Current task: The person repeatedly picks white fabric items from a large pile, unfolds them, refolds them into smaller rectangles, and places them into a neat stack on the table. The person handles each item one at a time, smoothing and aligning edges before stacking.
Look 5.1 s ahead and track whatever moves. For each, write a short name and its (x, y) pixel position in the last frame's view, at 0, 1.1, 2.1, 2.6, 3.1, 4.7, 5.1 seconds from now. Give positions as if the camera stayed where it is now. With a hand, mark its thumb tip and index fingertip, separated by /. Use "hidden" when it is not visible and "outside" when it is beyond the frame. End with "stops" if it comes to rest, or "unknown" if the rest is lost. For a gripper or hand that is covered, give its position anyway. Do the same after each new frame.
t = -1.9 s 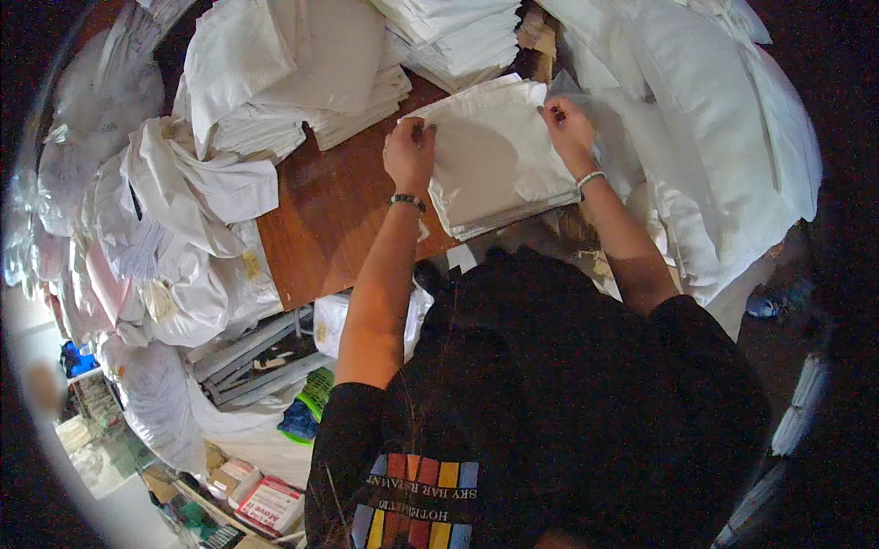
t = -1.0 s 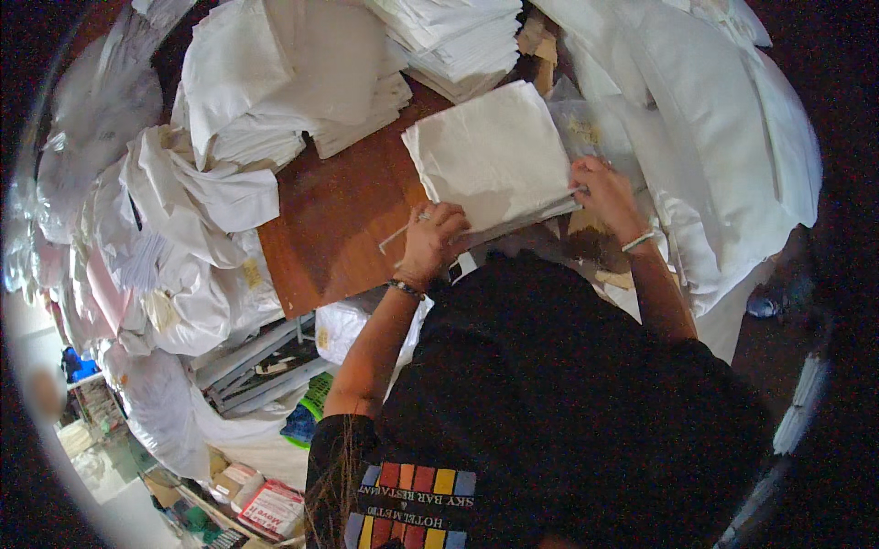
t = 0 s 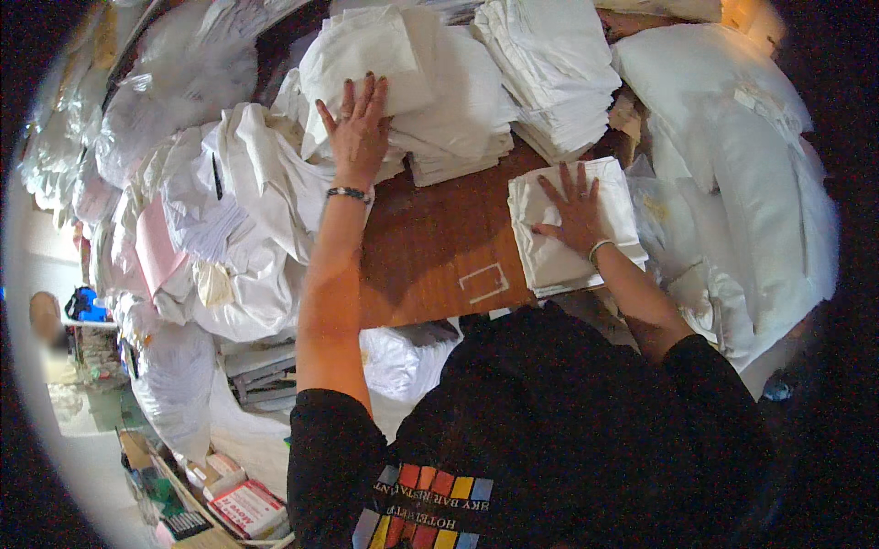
folded bright white square cloth: (364, 62) (530, 177) (569, 215) (575, 220) stops
folded white satin cloth: hidden (373, 60) (373, 60) (373, 60) (375, 52) (402, 266) (405, 292)
bundle of folded cream napkins: hidden hidden hidden hidden hidden (332, 286) (305, 295)
left hand: (382, 119)/(386, 78) (466, 190)/(475, 190) (543, 256)/(507, 210) (471, 191)/(452, 140) (402, 89)/(401, 49) (452, 297)/(418, 262) (434, 318)/(439, 296)
right hand: (537, 227)/(543, 176) (578, 158)/(557, 154) (601, 220)/(625, 180) (539, 289)/(533, 238) (541, 285)/(537, 239) (436, 258)/(425, 242) (455, 281)/(432, 262)

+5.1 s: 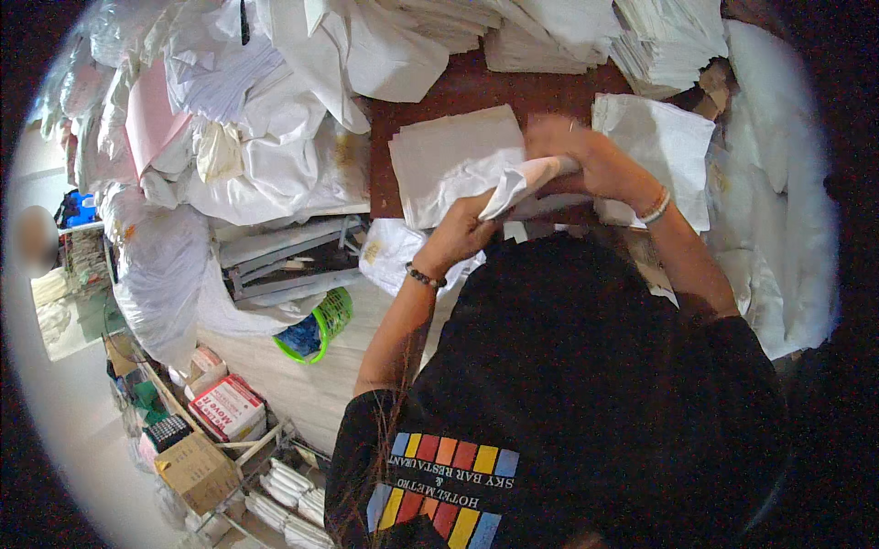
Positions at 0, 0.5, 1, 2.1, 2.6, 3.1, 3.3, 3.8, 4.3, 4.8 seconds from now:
folded white satin cloth: (481, 181) (464, 151) (462, 160) (427, 142) (459, 182) (484, 198) (451, 190) (170, 24) (197, 28) (197, 28)
bundle of folded cream napkins: (401, 165) (401, 165) (401, 165) (401, 165) (401, 165) (401, 165) (401, 165) (401, 165) (401, 165) (482, 151)
left hand: (495, 219)/(505, 196) (374, 156)/(381, 128) (412, 210)/(425, 195) (402, 173)/(408, 169) (393, 199)/(404, 175) (475, 238)/(470, 205) (429, 198)/(427, 181) (146, 61)/(160, 57) (419, 158)/(423, 139) (471, 188)/(443, 144)
right hand: (542, 182)/(522, 153) (543, 117)/(510, 107) (525, 163)/(526, 151) (512, 167)/(522, 151) (505, 171)/(505, 111) (484, 197)/(484, 177) (496, 150)/(491, 115) (512, 148)/(537, 121) (505, 154)/(522, 151) (520, 149)/(534, 146)

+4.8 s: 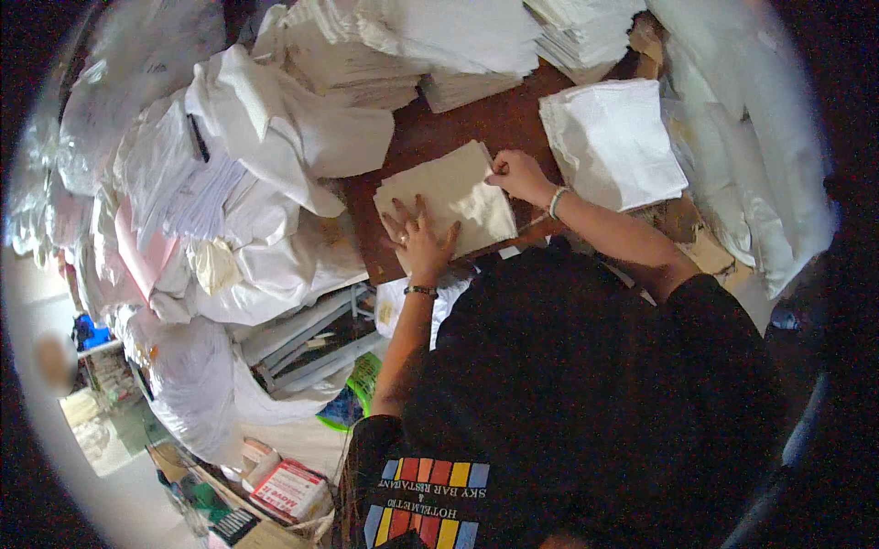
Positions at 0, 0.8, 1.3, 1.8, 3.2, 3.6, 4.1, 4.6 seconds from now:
bundle of folded cream napkins: (446, 203) (365, 232) (376, 229) (730, 168) (685, 145) (636, 148) (662, 139) (662, 139)
small folded white napkin: hidden (462, 201) (462, 201) (462, 201) (462, 201) (462, 201) (440, 197) (642, 145)
left hand: (455, 229)/(416, 197) (313, 257)/(327, 242) (321, 239)/(331, 226) (523, 164)/(511, 137) (579, 171)/(566, 140) (559, 187)/(542, 147) (470, 215)/(447, 188) (577, 224)/(601, 174)
right hand: (487, 178)/(499, 170) (487, 202)/(497, 195) (473, 190)/(474, 168) (632, 131)/(624, 114) (656, 127)/(651, 121) (649, 138)/(657, 120) (560, 137)/(546, 127) (573, 127)/(549, 125)

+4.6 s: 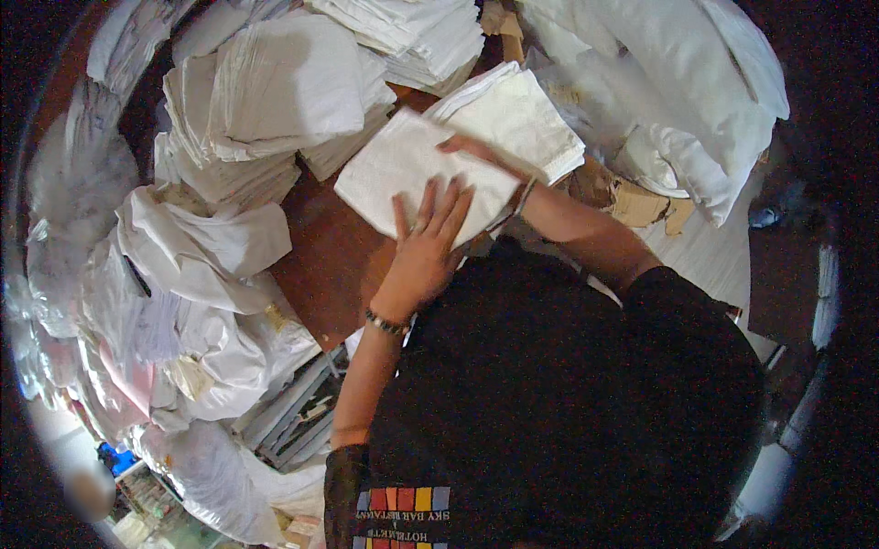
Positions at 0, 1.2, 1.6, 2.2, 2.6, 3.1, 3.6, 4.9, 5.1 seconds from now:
small folded white napkin: (423, 178) (498, 141) (494, 132) stops
bundle of large off-white cloths: (288, 80) (288, 80) (286, 71) (322, 140) (399, 196) (410, 200) (404, 218) (355, 254) (357, 251)
left hand: (467, 243)/(470, 188) (331, 141)/(300, 129) (289, 95)/(261, 101) (346, 220)/(320, 202) (473, 261)/(469, 196) (343, 202)/(301, 192) (329, 244)/(313, 234) (366, 310)/(345, 279) (358, 309)/(340, 281)
right hand: (439, 147)/(418, 154) (469, 170)/(456, 127) (471, 172)/(459, 127) (457, 199)/(442, 154) (477, 160)/(469, 142) (479, 153)/(483, 145) (465, 178)/(462, 145) (428, 257)/(393, 236) (419, 261)/(396, 238)

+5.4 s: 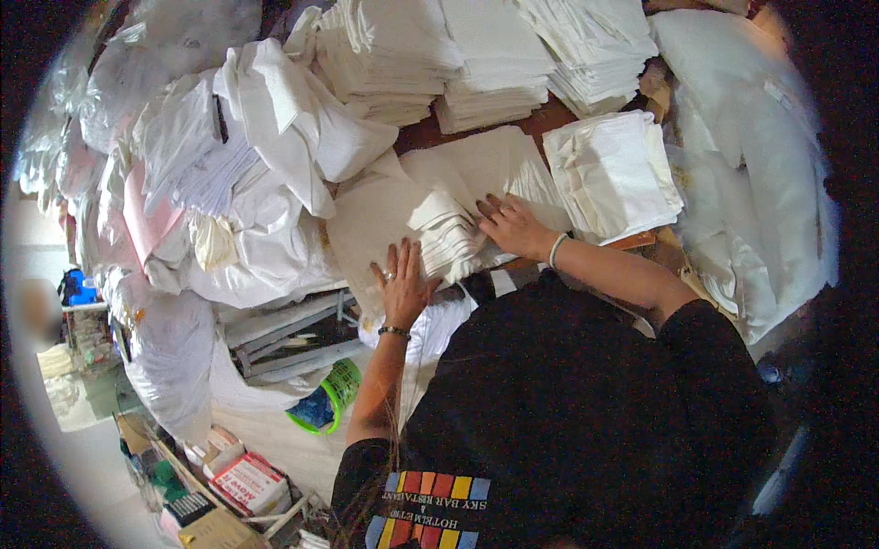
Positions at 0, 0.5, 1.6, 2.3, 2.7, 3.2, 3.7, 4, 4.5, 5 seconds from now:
bundle of large off-white cloths: (442, 213) (426, 199) (437, 204) (454, 202) (487, 212) (468, 244) (446, 210) (459, 209) (443, 200) (449, 195)
left hand: (439, 280)/(415, 241) (310, 200)/(310, 168) (415, 164)/(415, 148) (433, 192)/(423, 170) (482, 277)/(478, 268) (454, 353)/(459, 346) (387, 245)/(379, 241) (378, 196)/(389, 194) (322, 170)/(335, 154) (402, 179)/(377, 153)
right hand: (488, 232)/(476, 213) (450, 80)/(433, 68) (454, 204)/(450, 156) (481, 292)/(473, 277) (521, 324)/(517, 309) (559, 315)/(557, 307) (516, 238)/(510, 216) (509, 178)/(534, 139) (525, 223)/(554, 201) (514, 142)/(531, 137)

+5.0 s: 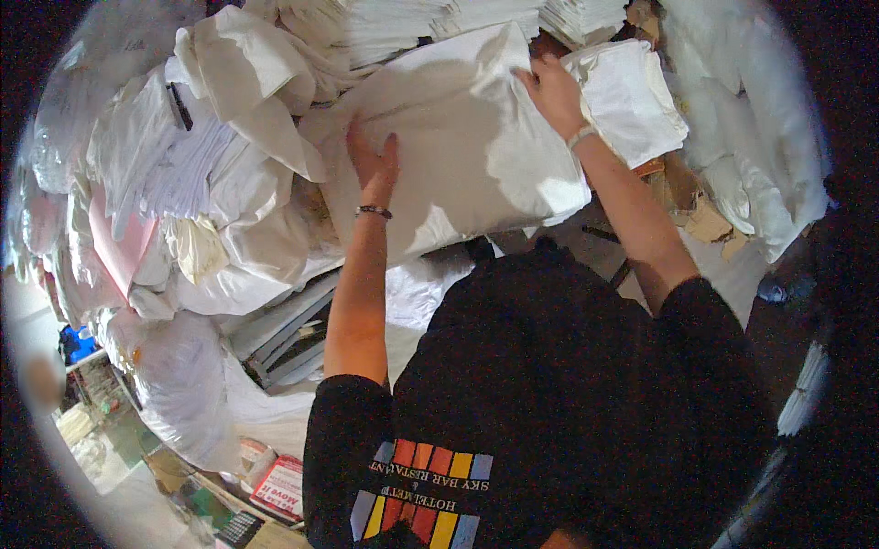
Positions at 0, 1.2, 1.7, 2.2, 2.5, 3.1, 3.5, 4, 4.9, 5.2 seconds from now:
bundle of large off-white cloths: (446, 144) (446, 161) (440, 160) (444, 165) (455, 167) (436, 158) (448, 166) (464, 190) (459, 166) (455, 177)
left hand: (393, 134)/(360, 112) (354, 271)/(353, 264) (396, 286)/(402, 285) (406, 301)/(385, 291) (540, 283)/(512, 241) (538, 257)/(522, 232) (547, 245)/(518, 214) (474, 302)/(469, 293) (362, 229)/(347, 214) (355, 283)/(356, 277)
right hand: (512, 78)/(527, 72) (563, 214)/(568, 211) (553, 213)/(557, 210) (556, 263)/(552, 255) (529, 254)/(525, 259) (540, 212)/(542, 206) (536, 229)/(539, 228) (570, 223)/(563, 181) (582, 50)/(569, 37) (589, 120)/(570, 132)

